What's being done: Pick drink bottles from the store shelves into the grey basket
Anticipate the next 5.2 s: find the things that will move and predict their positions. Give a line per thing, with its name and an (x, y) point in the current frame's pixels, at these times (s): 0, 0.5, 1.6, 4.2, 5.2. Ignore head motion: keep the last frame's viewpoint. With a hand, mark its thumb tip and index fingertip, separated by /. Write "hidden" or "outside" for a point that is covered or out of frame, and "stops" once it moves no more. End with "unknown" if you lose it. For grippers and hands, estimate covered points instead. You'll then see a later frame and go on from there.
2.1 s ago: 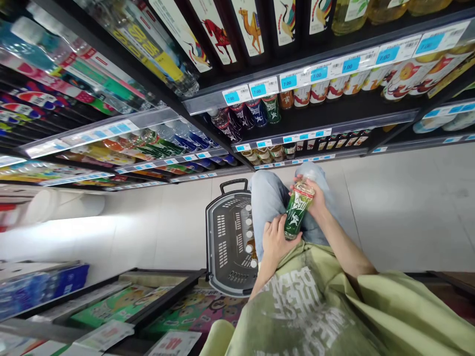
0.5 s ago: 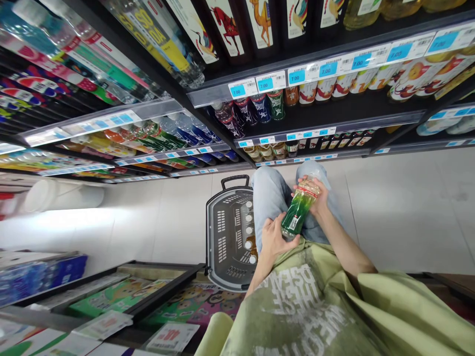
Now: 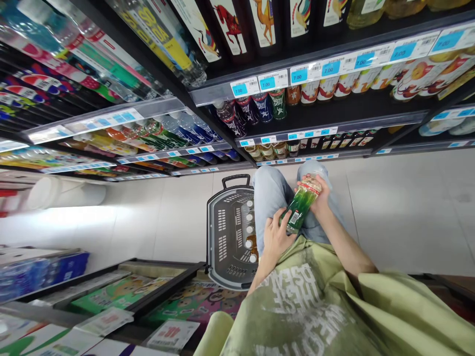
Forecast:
green drink bottle: (302, 205) (301, 208) (268, 239) (238, 210) (238, 210)
left hand: (293, 227)/(291, 212) (302, 238)/(288, 217) (254, 244)/(255, 246) (241, 212)/(246, 210) (287, 208)/(290, 211)
right hand: (314, 175)/(310, 177) (314, 176)/(307, 177) (264, 269)/(253, 242) (265, 226)/(269, 229) (282, 224)/(278, 224)

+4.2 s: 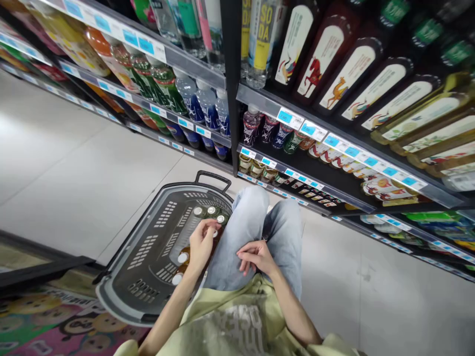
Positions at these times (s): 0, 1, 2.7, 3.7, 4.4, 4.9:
amber tea bottle with white illustrated label: (318, 148) (318, 148) hidden (311, 191) (286, 252) (278, 240)
left hand: (213, 225)/(217, 224) (267, 243)/(267, 246) (268, 246)/(266, 247) (263, 249)/(271, 234) unknown
right hand: (238, 255)/(236, 258) (251, 258)/(248, 255) unknown

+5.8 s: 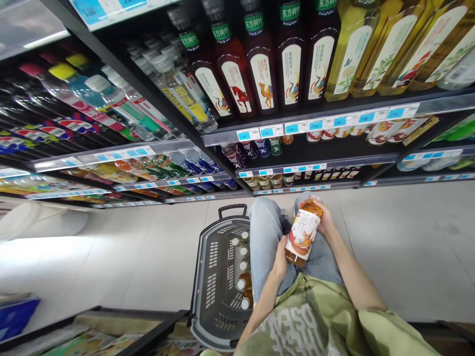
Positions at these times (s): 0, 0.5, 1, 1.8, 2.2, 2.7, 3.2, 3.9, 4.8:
amber tea bottle with white illustrated label: (304, 233) (307, 234) (309, 230) (306, 226) (305, 225) (306, 227) (307, 227) (302, 250) (205, 312)
left hand: (286, 233)/(300, 233) (288, 234)/(307, 242) (289, 234)/(290, 230) (282, 230)/(301, 238) (289, 231)/(291, 227) (286, 230)/(297, 232) (284, 229)/(304, 240) (290, 262)/(292, 249) (225, 317)/(204, 286)
right hand: (312, 200)/(310, 199) (317, 201)/(317, 200) (325, 200)/(323, 200) (324, 200)/(323, 200) (321, 200)/(322, 200) (322, 201)/(322, 200) (323, 201)/(323, 201) (333, 215)/(326, 214) (226, 313)/(224, 279)

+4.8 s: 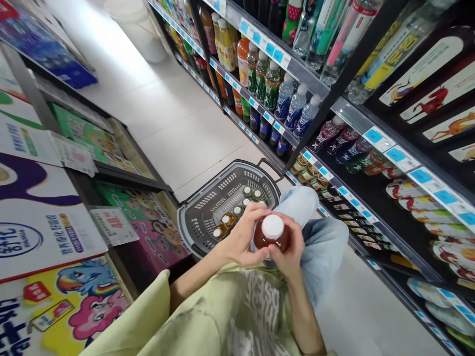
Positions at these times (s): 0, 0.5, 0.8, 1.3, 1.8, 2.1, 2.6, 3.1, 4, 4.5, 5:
amber tea bottle with white illustrated label: (272, 234) (238, 232) (230, 214) (210, 204) (212, 225) (212, 222) (218, 217) (213, 221) stops
left hand: (270, 250)/(273, 214) (241, 219)/(234, 222) (228, 200)/(223, 203) (210, 197)/(204, 197) (215, 220)/(209, 221) (220, 219)/(211, 220) (232, 213)/(227, 208) (289, 207)/(292, 211) (310, 245)/(306, 245) (309, 250)/(305, 249) (307, 251)/(303, 254)
right hand: (266, 245)/(277, 221) (247, 251)/(259, 224) (261, 241)/(258, 231) (263, 241)/(257, 239) (262, 238)/(255, 236) (259, 235)/(254, 233) (260, 234)/(255, 232) (267, 237)/(262, 238) (365, 205)/(375, 200) (326, 133)/(341, 122) (318, 133)/(326, 131)

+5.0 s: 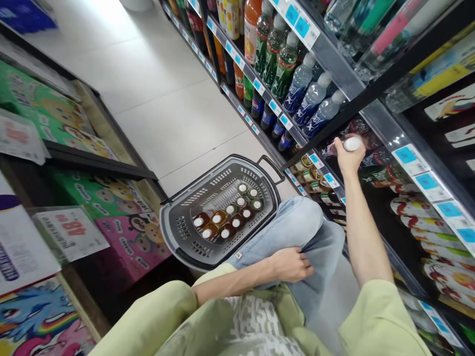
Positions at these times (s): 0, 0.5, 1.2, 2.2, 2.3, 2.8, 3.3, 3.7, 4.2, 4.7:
purple drink bottle: (341, 147) (355, 180) (328, 250) (328, 261) (328, 261) (330, 262) (324, 280) (292, 296) (285, 293) (259, 259)
left hand: (308, 273)/(303, 276) (310, 268)/(310, 268) (308, 256)/(322, 250) (309, 277)/(317, 253) (307, 276)/(318, 254) (304, 273)/(320, 265) (318, 269)/(320, 259) (304, 265)/(300, 260) (281, 280)/(272, 275) (243, 229)/(231, 230)
right hand: (335, 139)/(345, 138) (380, 183)/(374, 184) (350, 243)/(340, 237) (354, 255)/(350, 245) (354, 254)/(349, 245) (358, 254)/(350, 243) (351, 258)/(340, 246) (299, 271)/(286, 245) (299, 258)/(282, 251) (297, 252)/(286, 254)

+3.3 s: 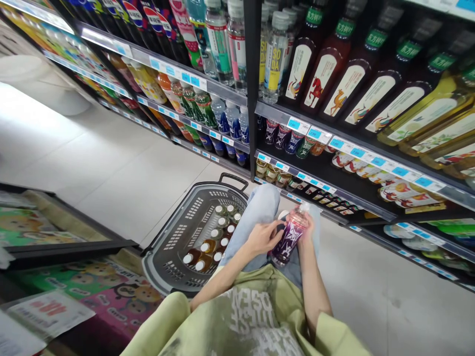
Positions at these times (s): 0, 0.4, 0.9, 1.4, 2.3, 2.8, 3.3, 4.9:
purple drink bottle: (289, 237) (262, 259) (257, 261) (214, 238) (200, 219) (209, 217) stops
left hand: (282, 232)/(284, 225) (262, 231)/(262, 231) (247, 250)/(239, 250) (189, 220)/(182, 227) (202, 215)/(196, 213) (213, 218)/(208, 215) (216, 220)/(212, 217) unknown
right hand: (304, 211)/(296, 208) (260, 238)/(251, 227) (261, 229)/(252, 234) (260, 227)/(257, 235) (261, 225)/(261, 237) (261, 221)/(261, 236) (261, 223)/(261, 235) (263, 215)/(261, 231)

